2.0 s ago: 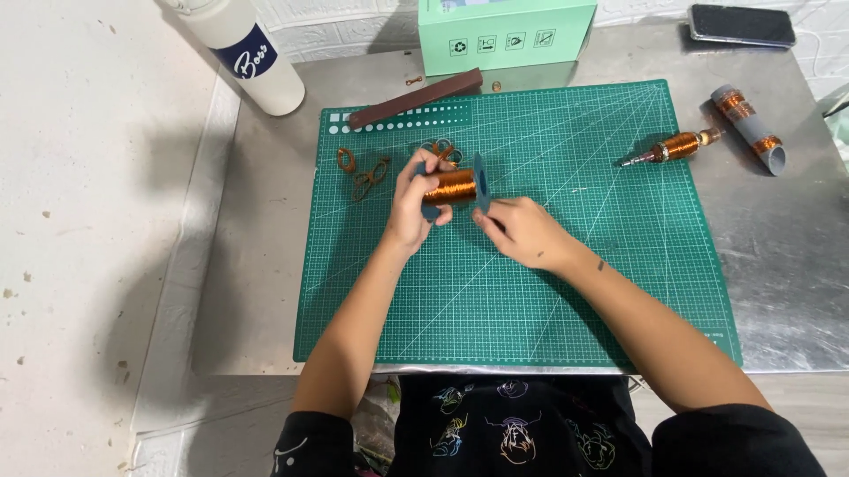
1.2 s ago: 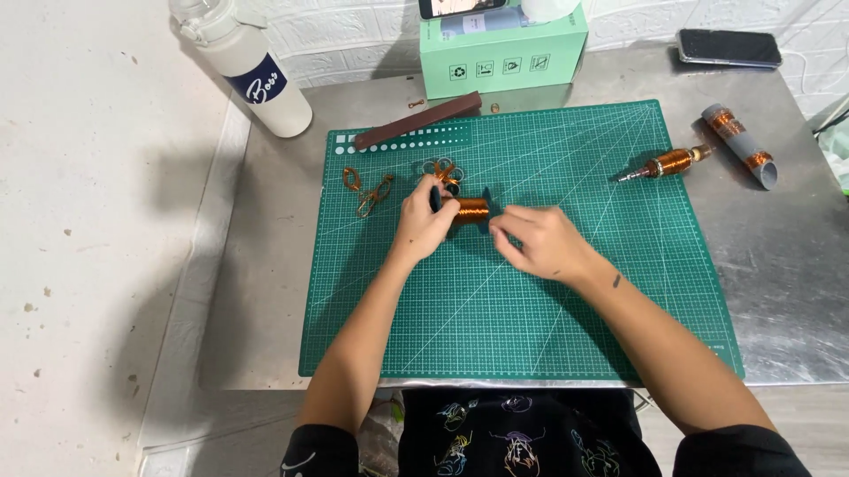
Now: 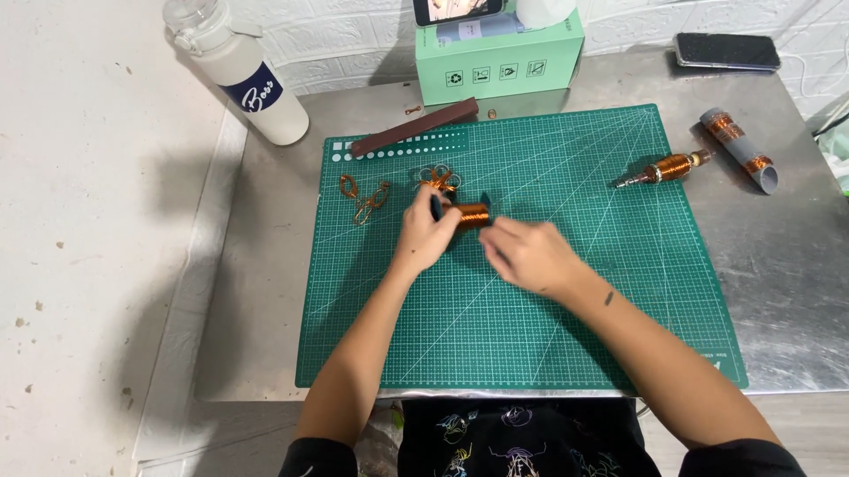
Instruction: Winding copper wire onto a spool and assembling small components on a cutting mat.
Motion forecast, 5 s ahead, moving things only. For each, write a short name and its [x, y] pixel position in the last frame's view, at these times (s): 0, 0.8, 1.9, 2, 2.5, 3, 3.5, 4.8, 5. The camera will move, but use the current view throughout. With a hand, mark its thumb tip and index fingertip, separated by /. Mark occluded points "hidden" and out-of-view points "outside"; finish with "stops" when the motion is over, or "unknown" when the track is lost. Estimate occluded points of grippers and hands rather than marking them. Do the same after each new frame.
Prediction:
blue spool of copper wire: [464, 213] [478, 259] [479, 250] [474, 231] [459, 208] [462, 226] stops
metal tool wound with copper wire: [666, 168] [666, 168] [650, 162] stops
left hand: [457, 213]/[450, 207] [477, 246]/[475, 244] [472, 242]/[469, 237] [464, 226]/[458, 221] [450, 202]/[438, 201] [452, 211]/[473, 217] [441, 185]/[464, 190] [485, 235]/[495, 218] [487, 243]/[493, 216]
right hand: [485, 241]/[485, 245] [503, 220]/[510, 229] [500, 218]/[510, 232] [494, 225]/[504, 239] [482, 219]/[482, 241] [482, 228]/[471, 212] [487, 228]/[478, 225] [502, 218]/[499, 215] [498, 222]/[494, 220]

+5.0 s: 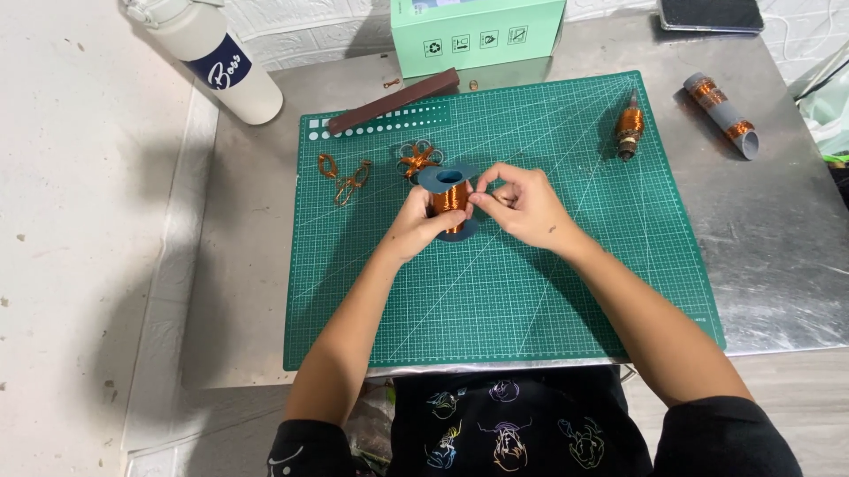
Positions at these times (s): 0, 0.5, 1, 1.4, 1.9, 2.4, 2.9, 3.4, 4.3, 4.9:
blue spool of copper wire: [450, 200] [454, 201] [458, 195] [457, 191] [429, 181] [443, 193] [448, 204] [451, 207] [472, 212] [439, 186]
left hand: [469, 219]/[474, 191] [470, 219]/[461, 186] [471, 216]/[459, 204] [470, 206]/[462, 191] [444, 199]/[437, 172] [461, 213]/[458, 190] [465, 224]/[449, 209] [463, 237]/[456, 196] [457, 221]/[458, 202] [426, 193]/[417, 175]
right hand: [479, 197]/[476, 195] [482, 193]/[479, 190] [485, 193]/[481, 188] [482, 199]/[481, 191] [584, 131]/[564, 114] [494, 200]/[484, 190] [472, 215]/[479, 235] [483, 208]/[500, 228] [504, 187]/[510, 191] [471, 226]/[472, 244]

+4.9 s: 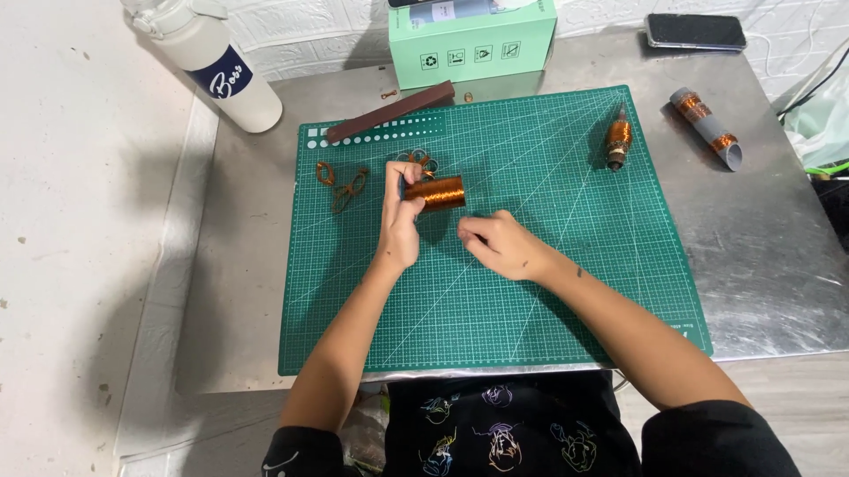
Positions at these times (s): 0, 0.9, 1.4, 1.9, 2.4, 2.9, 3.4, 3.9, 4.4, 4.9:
blue spool of copper wire: [434, 193] [442, 191] [449, 227] [445, 202] [451, 228] [446, 202] [439, 207] [456, 242] [442, 198] [448, 219]
left hand: [421, 200]/[412, 183] [424, 194]/[422, 183] [437, 214]/[443, 207] [424, 195]/[427, 188] [441, 215]/[444, 209] [432, 201]/[428, 192] [423, 194]/[422, 188] [446, 224]/[451, 226] [421, 192]/[423, 187] [436, 202]/[439, 201]
right hand: [465, 232]/[467, 251] [464, 239]/[456, 239] [479, 206]/[479, 219] [472, 229]/[474, 248] [480, 212]/[472, 223] [472, 223]/[469, 231] [462, 225]/[462, 243] [488, 209]/[502, 222] [460, 237]/[470, 252] [474, 220]/[477, 236]

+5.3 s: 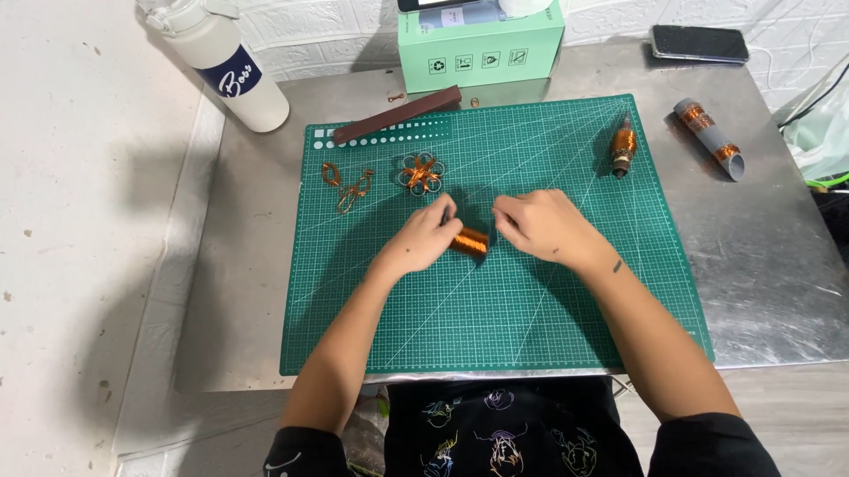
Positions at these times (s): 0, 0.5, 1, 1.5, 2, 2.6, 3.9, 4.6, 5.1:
blue spool of copper wire: [466, 238] [441, 194] [459, 255] [458, 207] [456, 206] [462, 226] [463, 209] stops
metal tool wound with copper wire: [622, 143] [622, 143] [622, 143] [605, 155] [590, 166] stops
left hand: [456, 224]/[454, 223] [421, 189]/[418, 185] [452, 238]/[452, 239] [438, 198]/[437, 195] [437, 189]/[444, 191] [448, 204]/[469, 215] [474, 213]/[478, 199] [470, 211]/[478, 203] [480, 220]/[473, 199]
right hand: [497, 216]/[511, 227] [473, 247]/[476, 261] [490, 211]/[505, 226] [470, 240]/[481, 249] [468, 225]/[472, 236] [452, 235]/[458, 222] [480, 208]/[483, 213] [488, 213]/[489, 211] [486, 214]/[483, 211]

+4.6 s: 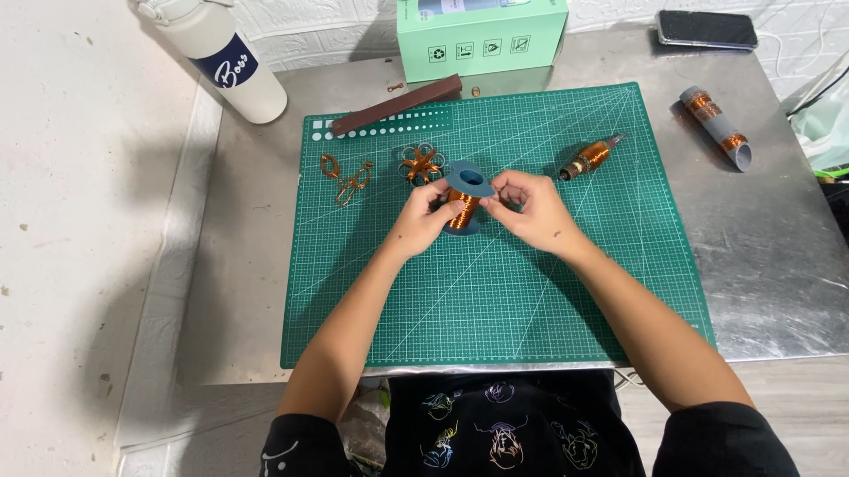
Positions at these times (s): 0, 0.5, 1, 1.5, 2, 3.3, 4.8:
blue spool of copper wire: [464, 199] [460, 203] [460, 201] [452, 197] [448, 195] [273, 150] [372, 199]
metal tool wound with copper wire: [590, 156] [590, 156] [590, 156] [590, 156] [590, 156] [640, 145] [622, 133]
left hand: [470, 202]/[478, 195] [480, 212]/[473, 190] [479, 209]/[474, 202] [472, 206]/[462, 201] [466, 206]/[461, 201] [292, 137]/[285, 129] [392, 203]/[399, 185]
right hand: [488, 204]/[489, 203] [486, 206]/[483, 203] [483, 208]/[481, 206] [484, 211]/[481, 208] [640, 154]/[608, 128] [672, 153]/[655, 139] [641, 139]/[642, 107]

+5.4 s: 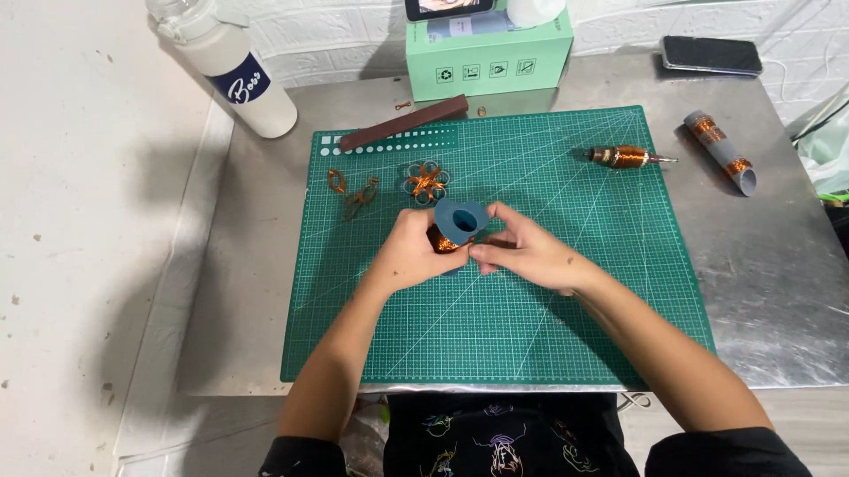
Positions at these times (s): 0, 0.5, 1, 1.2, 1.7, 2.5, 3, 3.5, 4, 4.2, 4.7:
blue spool of copper wire: [454, 231] [462, 249] [466, 246] [464, 254] [469, 261] [462, 210] [468, 236] [482, 270] [452, 200] [462, 224] [477, 263]
left hand: [473, 248]/[465, 241] [473, 270]/[466, 230] [468, 271]/[476, 229] [470, 282]/[478, 236] [459, 278]/[475, 238] [458, 229]/[442, 205] [463, 243]/[448, 219] [476, 271]/[468, 258] [446, 209]/[427, 200] [455, 226]/[442, 211] [466, 261]/[467, 247]
right hand: [473, 253]/[468, 233] [486, 248]/[491, 251] [493, 237]/[493, 236] [495, 240]/[490, 236] [498, 228]/[492, 229] [482, 244]/[479, 258] [497, 244]/[497, 262] [505, 230]/[499, 232] [478, 264]/[477, 280] [480, 257]/[475, 272] [502, 236]/[523, 250]

